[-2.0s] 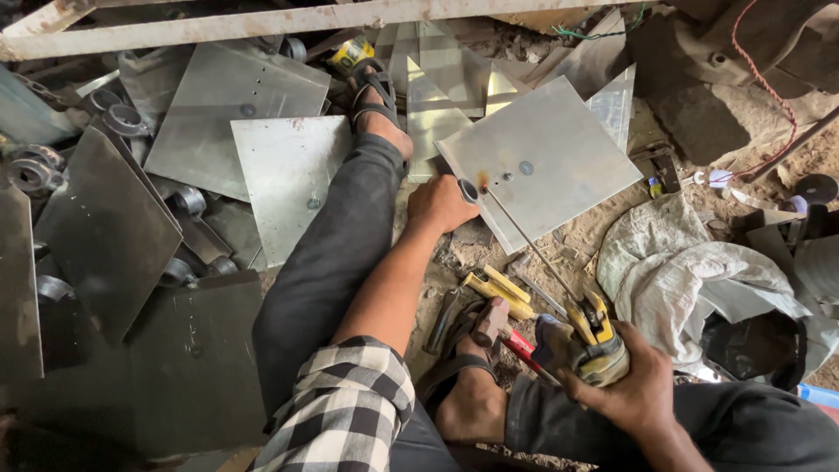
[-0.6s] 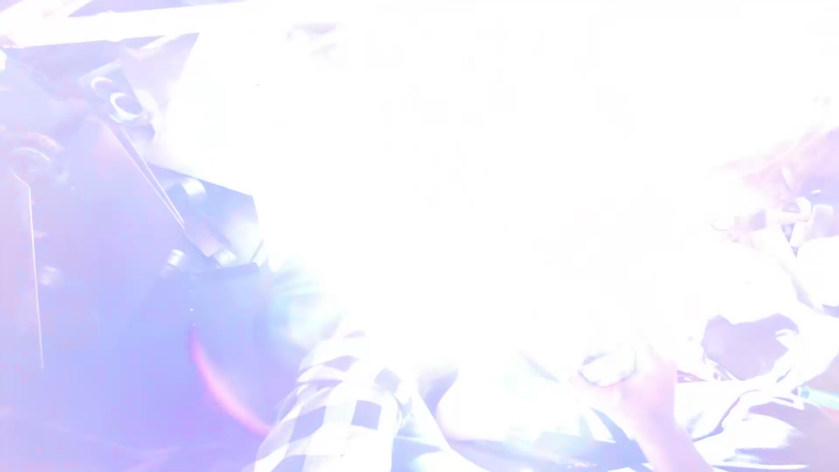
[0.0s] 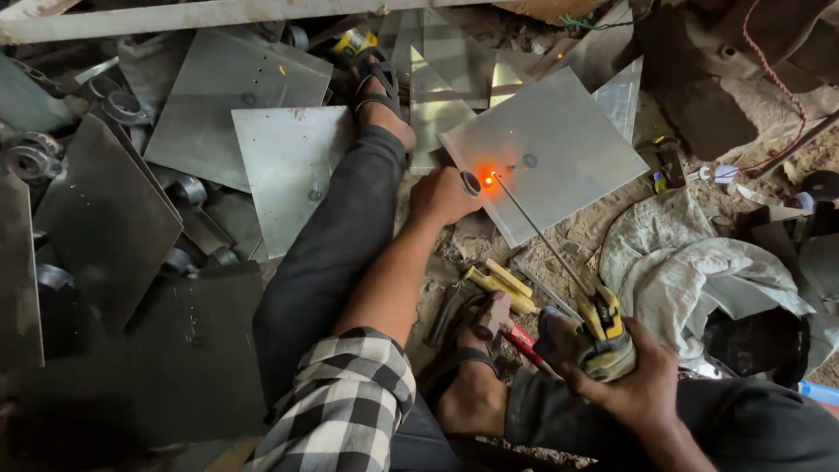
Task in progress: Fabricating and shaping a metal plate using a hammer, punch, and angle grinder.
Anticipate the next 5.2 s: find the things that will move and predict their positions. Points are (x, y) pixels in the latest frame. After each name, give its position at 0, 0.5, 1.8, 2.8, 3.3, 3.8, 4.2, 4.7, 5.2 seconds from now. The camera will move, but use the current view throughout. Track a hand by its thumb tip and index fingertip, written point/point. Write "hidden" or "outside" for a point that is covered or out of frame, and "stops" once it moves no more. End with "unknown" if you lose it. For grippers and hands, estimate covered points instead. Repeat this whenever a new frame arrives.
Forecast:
yellow welding electrode holder: (604, 337) (602, 339) (600, 341) (601, 340) (610, 343) (601, 342) (600, 341) (638, 331) (645, 289)
left hand: (481, 201)/(461, 188) (483, 198)/(463, 192) (490, 202)/(465, 198) (485, 200)/(467, 194) (486, 206)/(477, 196) (488, 204)/(468, 195) (485, 202)/(470, 193) (486, 203)/(477, 194) (489, 201)/(481, 192)
right hand: (571, 366)/(606, 324) (566, 369)/(603, 329) (565, 371)/(600, 329) (566, 371)/(603, 328) (573, 370)/(612, 325) (566, 372)/(603, 328) (566, 371)/(602, 329) (603, 349)/(654, 317) (616, 310)/(668, 296)

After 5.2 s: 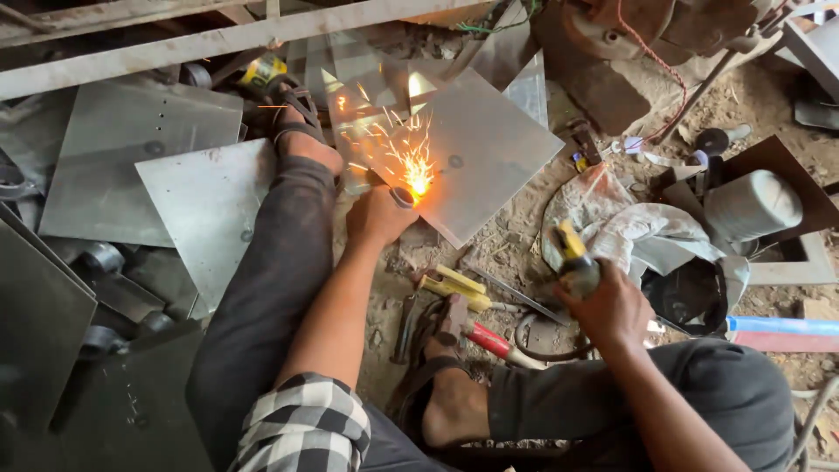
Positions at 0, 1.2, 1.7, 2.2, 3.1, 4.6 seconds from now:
square steel plate with ring socket: (465, 155) (459, 157) (457, 156) (454, 149) (461, 172) (456, 180)
yellow welding electrode holder: (574, 262) (513, 250) stops
red-handled hammer: (492, 344) (491, 341) (520, 299) (471, 203) (489, 188) (447, 222)
left hand: (416, 209)/(407, 202) (418, 212)/(395, 212) (412, 210)/(393, 209) (408, 212)/(386, 210) (407, 214)/(390, 217) (412, 225)/(390, 219)
right hand: (556, 287)/(599, 263) (507, 364)/(504, 342) (533, 312)/(526, 288) (472, 219)/(484, 225) (496, 203)/(507, 201) (469, 232)/(488, 244)

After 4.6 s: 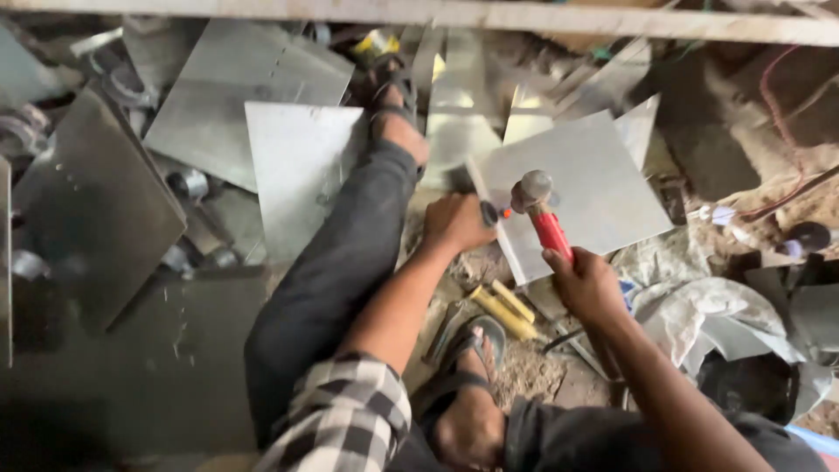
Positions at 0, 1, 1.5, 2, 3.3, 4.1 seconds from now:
square steel plate with ring socket: (570, 197) (574, 192) (579, 180) (584, 188) (577, 198) (572, 199)
red-handled hammer: (553, 239) (701, 231) (706, 175) (598, 238) (568, 230) (646, 184)
right hand: (566, 254)/(578, 272) (598, 243)/(605, 259) (660, 203)/(649, 216) (593, 251)/(592, 269) (563, 247)/(577, 260) (637, 223)/(638, 229)

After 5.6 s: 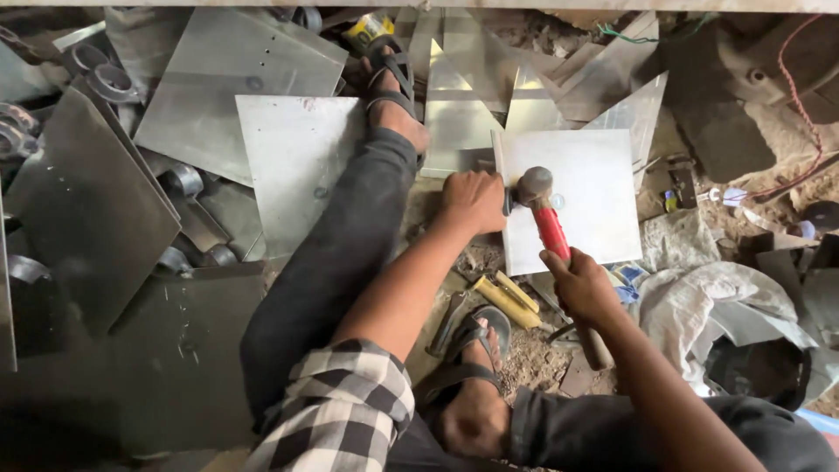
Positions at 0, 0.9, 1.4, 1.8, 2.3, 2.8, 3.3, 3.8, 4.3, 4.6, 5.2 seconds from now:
square steel plate with ring socket: (569, 201) (570, 195) (567, 189) (556, 171) (565, 191) (564, 194) (561, 189) (567, 183) (566, 181) (561, 183) (558, 179)
red-handled hammer: (553, 239) (573, 221) (539, 249) (594, 216) (544, 243) (556, 241) (757, 198) (743, 158) (581, 195) (712, 192) (728, 190)
left hand: (496, 213)/(490, 200) (487, 206)/(482, 189) (488, 217)/(478, 202) (479, 201)/(466, 190) (482, 209)/(473, 186) (483, 214)/(474, 197) stops
right hand: (544, 254)/(554, 273) (573, 241)/(567, 262) (546, 262)/(550, 281) (596, 239)/(593, 274) (548, 252)/(552, 282) (549, 258)/(561, 290) (685, 241)/(675, 243) (660, 233)/(667, 248) (581, 245)/(581, 228) (583, 250)/(599, 263) (585, 262)/(592, 274)

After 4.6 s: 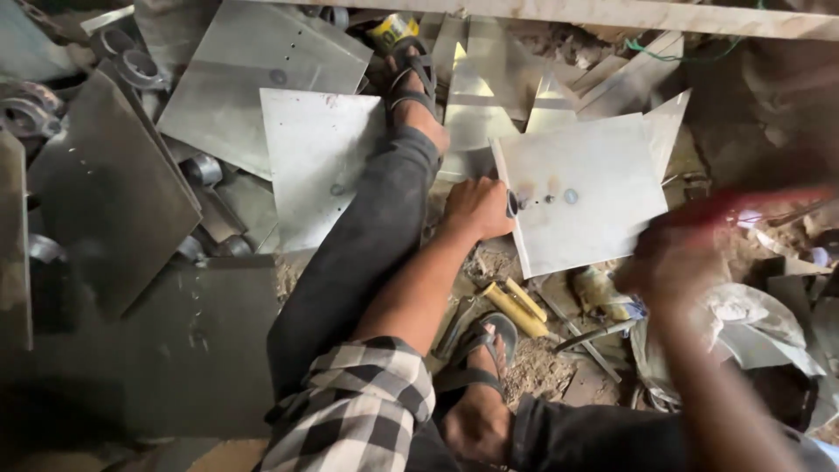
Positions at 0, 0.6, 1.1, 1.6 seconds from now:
red-handled hammer: (734, 210) (748, 209) (811, 169) (770, 157)
right hand: (601, 261)/(615, 275) (600, 274)/(606, 286) (659, 233)/(700, 222) (747, 193)/(714, 240)

